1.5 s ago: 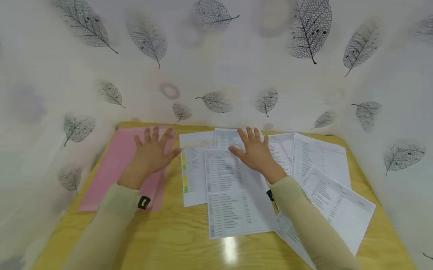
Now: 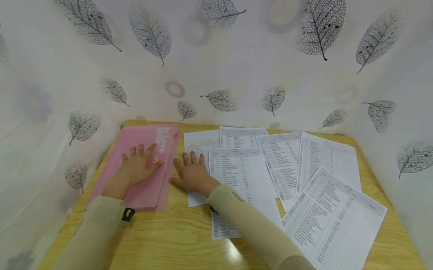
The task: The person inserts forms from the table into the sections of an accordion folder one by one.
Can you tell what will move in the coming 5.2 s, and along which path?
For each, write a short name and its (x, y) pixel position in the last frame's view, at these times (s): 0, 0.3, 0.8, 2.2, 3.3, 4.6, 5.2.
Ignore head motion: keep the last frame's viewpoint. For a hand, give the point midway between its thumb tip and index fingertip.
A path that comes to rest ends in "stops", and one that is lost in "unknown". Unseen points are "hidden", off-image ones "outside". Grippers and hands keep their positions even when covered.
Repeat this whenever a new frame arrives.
left hand: (158, 151) (160, 151) (169, 154) (156, 147) (130, 134) (139, 135) (139, 135)

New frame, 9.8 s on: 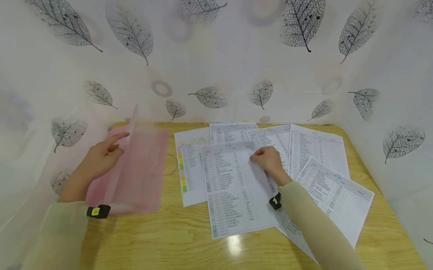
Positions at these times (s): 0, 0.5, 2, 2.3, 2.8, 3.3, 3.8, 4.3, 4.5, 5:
white printed form: (237, 187) (237, 188) (234, 179) (228, 168) (220, 162) (208, 156) (186, 150) (175, 151) (173, 151) (167, 155)
right hand: (254, 158) (251, 156) (251, 156) (248, 151) (242, 150) (231, 142) (212, 135) (200, 135) (196, 136) (190, 139)

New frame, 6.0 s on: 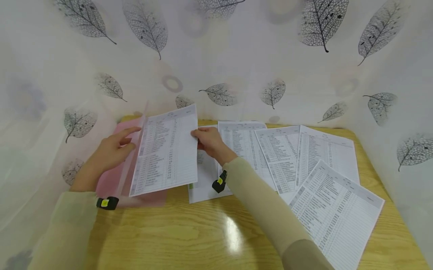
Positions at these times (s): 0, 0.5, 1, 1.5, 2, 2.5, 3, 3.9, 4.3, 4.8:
white printed form: (168, 150) (160, 151) (157, 151) (153, 151) (147, 153) (144, 154) stops
right hand: (190, 132) (182, 135) (178, 133) (174, 134) (164, 137) (159, 139) (159, 148) (161, 148) (160, 147) (159, 144)

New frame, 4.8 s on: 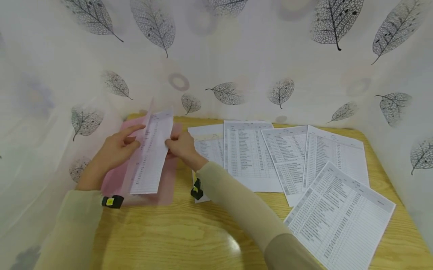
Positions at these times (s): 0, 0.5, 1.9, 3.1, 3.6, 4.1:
right hand: (165, 144) (162, 144) (156, 144) (175, 142) (209, 145) (250, 144)

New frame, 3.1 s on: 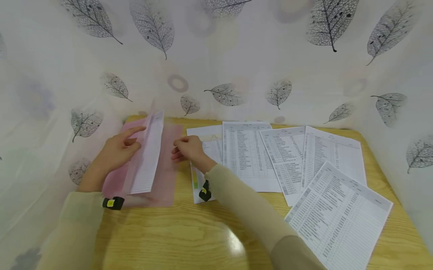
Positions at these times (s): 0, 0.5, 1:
right hand: (174, 143) (208, 145) (249, 145)

